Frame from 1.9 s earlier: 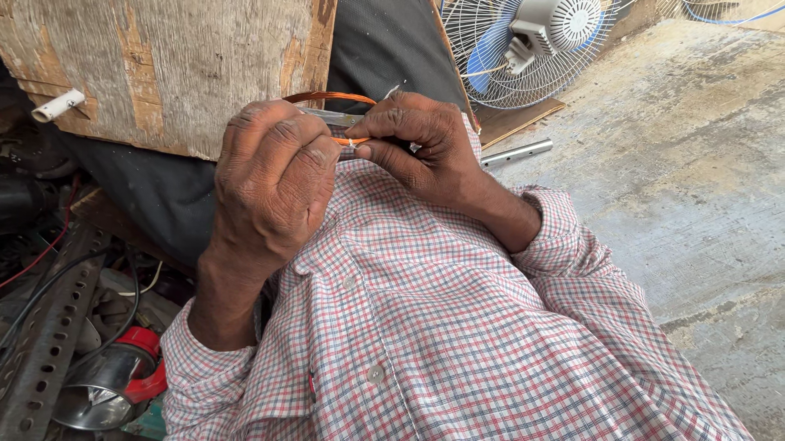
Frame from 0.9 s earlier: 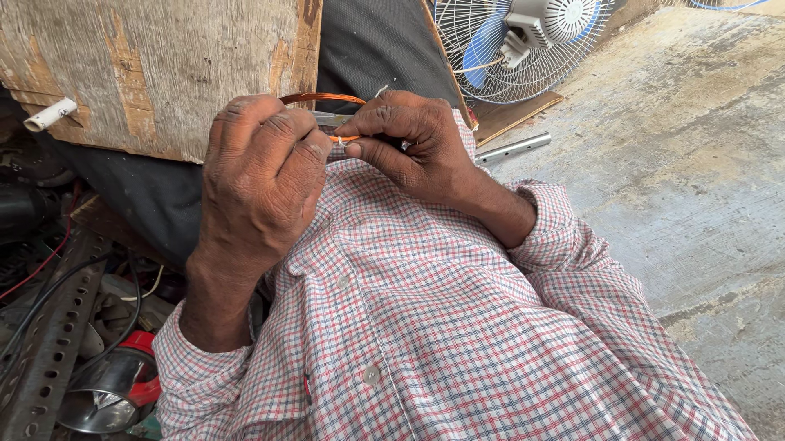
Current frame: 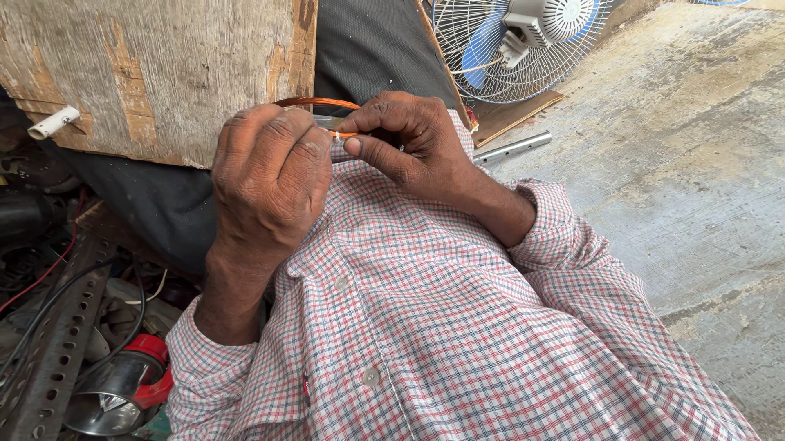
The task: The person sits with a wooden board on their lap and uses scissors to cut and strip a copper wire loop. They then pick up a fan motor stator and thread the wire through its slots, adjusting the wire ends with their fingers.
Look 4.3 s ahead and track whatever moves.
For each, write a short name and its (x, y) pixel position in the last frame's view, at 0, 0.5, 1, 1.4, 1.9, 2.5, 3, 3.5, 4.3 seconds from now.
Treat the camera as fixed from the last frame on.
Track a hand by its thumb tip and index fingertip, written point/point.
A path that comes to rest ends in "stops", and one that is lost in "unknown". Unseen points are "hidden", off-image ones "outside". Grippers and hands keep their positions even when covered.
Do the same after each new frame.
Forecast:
left hand: (325, 137)/(321, 132) (333, 133)/(323, 129) (346, 138)/(336, 128) (325, 135)/(317, 132) (316, 144)/(310, 138) (317, 143)/(316, 137) (318, 140)/(311, 136) (318, 141)/(316, 139) (330, 138)/(325, 135)
right hand: (349, 150)/(339, 131) (350, 147)/(340, 128) (351, 150)/(351, 134) (356, 138)/(356, 135) (353, 146)/(346, 132) (354, 144)/(346, 131) (359, 141)/(350, 126) stops

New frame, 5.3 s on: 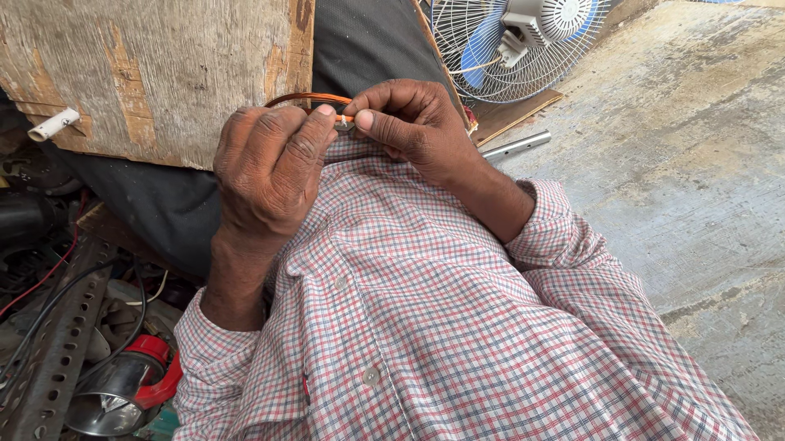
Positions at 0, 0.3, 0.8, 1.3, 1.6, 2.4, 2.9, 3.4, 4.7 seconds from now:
copper wire coil with white ties: (321, 100) (320, 102) (325, 102) (338, 104) (336, 86) (334, 85) (348, 94) (330, 98) (318, 100)
left hand: (330, 129)/(326, 113) (324, 125)/(326, 115) (323, 124)/(327, 117) (331, 104)/(326, 99) (325, 61)/(323, 63) (327, 72)/(324, 67) (335, 83)/(326, 74) (325, 113)/(317, 106) (315, 113)/(305, 113)
right hand: (364, 120)/(352, 116) (365, 120)/(353, 116) (366, 119)/(355, 116) (363, 122)/(354, 101) (354, 88)/(352, 68) (347, 84)/(346, 68) (340, 110)/(350, 64) (349, 140)/(355, 110) (359, 111)/(362, 111)

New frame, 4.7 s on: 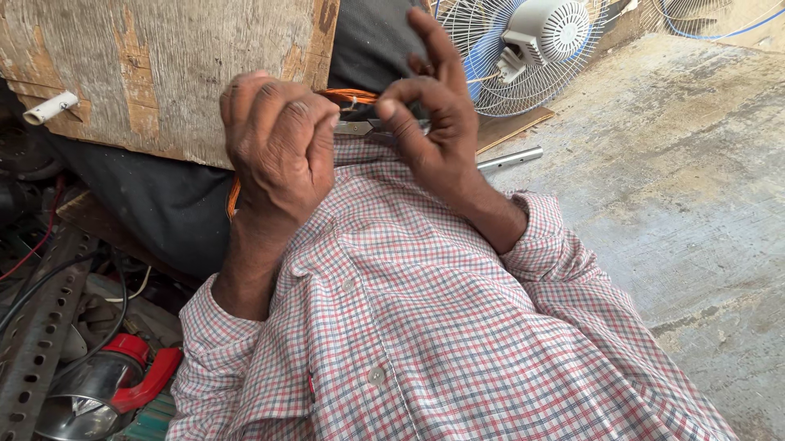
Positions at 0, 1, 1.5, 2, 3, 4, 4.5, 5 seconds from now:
copper wire coil with white ties: (343, 97) (341, 97) (341, 95) (342, 96) (348, 107) (319, 108) (330, 107) (325, 103)
left hand: (339, 110)/(329, 108) (326, 105)/(324, 100) (331, 100)/(322, 99) (336, 101)/(326, 100) (333, 108)/(329, 103) (347, 156)/(347, 143) (328, 112)/(318, 104) (335, 120)/(322, 111)
right hand: (380, 110)/(381, 111) (352, 111)/(355, 87) (353, 109)/(356, 87) (353, 107)/(356, 84) (351, 122)/(357, 96) (363, 158)/(362, 152) (344, 120)/(353, 96) (367, 128)/(373, 116)

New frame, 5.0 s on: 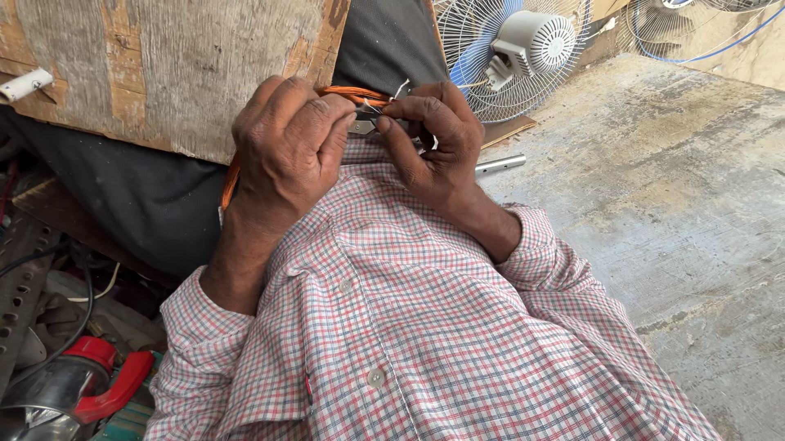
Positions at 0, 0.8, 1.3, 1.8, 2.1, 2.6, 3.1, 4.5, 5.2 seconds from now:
copper wire coil with white ties: (346, 93) (349, 87) (353, 91) (355, 92) (363, 96) (375, 99) (378, 101) (382, 106) (379, 107)
left hand: (355, 111)/(344, 101) (354, 96)/(338, 92) (353, 100)/(343, 96) (353, 101)/(344, 101) (351, 101)/(345, 97) (363, 99)/(356, 97) (365, 112)/(356, 99) (375, 110)/(364, 109) (386, 141)/(377, 132)
right hand: (384, 122)/(392, 110) (360, 108)/(381, 86) (374, 112)/(379, 91) (374, 114)/(377, 95) (374, 116)/(377, 95) (383, 116)/(388, 97) (385, 121)/(389, 101) (385, 128)/(392, 111) (388, 160)/(392, 132)

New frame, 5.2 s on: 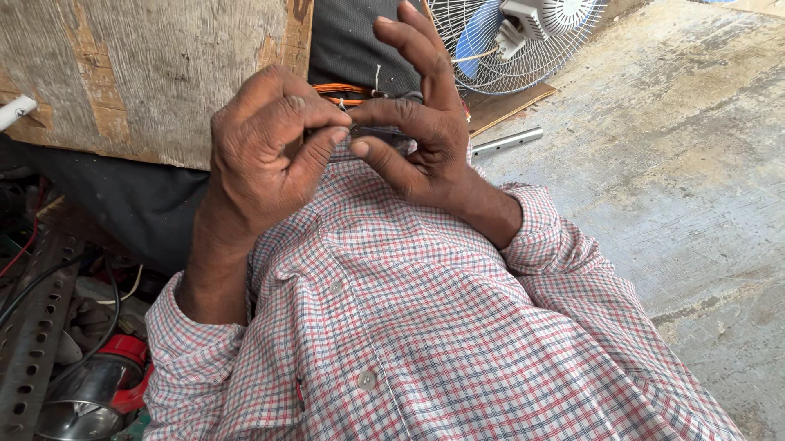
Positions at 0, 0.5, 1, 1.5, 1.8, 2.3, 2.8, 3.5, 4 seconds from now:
copper wire coil with white ties: (336, 93) (324, 98) (353, 99) (345, 114) (240, 220) (244, 315) (225, 371) (250, 321) (216, 320)
left hand: (347, 128)/(336, 119) (339, 131)/(329, 124) (333, 105)/(332, 95) (321, 110)/(319, 102) (188, 186)/(207, 151) (82, 268)/(94, 203) (0, 366)/outside (53, 306)/outside (27, 353)/outside
right hand: (356, 147)/(357, 118) (373, 134)/(374, 119) (403, 105)/(406, 100) (428, 95)/(429, 56) (387, 242)/(355, 57) (259, 230)/(230, 235) (193, 259)/(201, 265) (190, 262)/(205, 255) (211, 326)/(199, 260)

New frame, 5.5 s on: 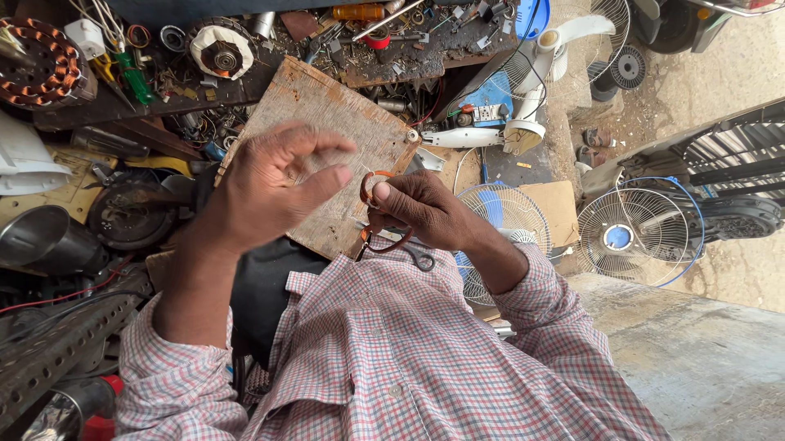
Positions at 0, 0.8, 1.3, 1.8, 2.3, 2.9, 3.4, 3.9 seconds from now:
copper wire coil with white ties: (385, 213) (379, 212) (375, 207) (376, 208) (384, 206) (392, 177) (397, 213) (409, 204)
left hand: (338, 169)/(339, 149) (367, 209)/(360, 183) (363, 206)/(356, 185) (356, 193)/(353, 176) (351, 190)/(345, 178) (400, 228)/(408, 211) (375, 204)/(376, 193) (375, 239)/(380, 217)
right hand: (384, 186)/(377, 222) (391, 178)/(375, 207) (388, 177)/(371, 202) (380, 180)/(366, 210) (389, 190)/(375, 215) (393, 207)/(381, 202) (413, 224)/(397, 246) (425, 213)/(408, 237)

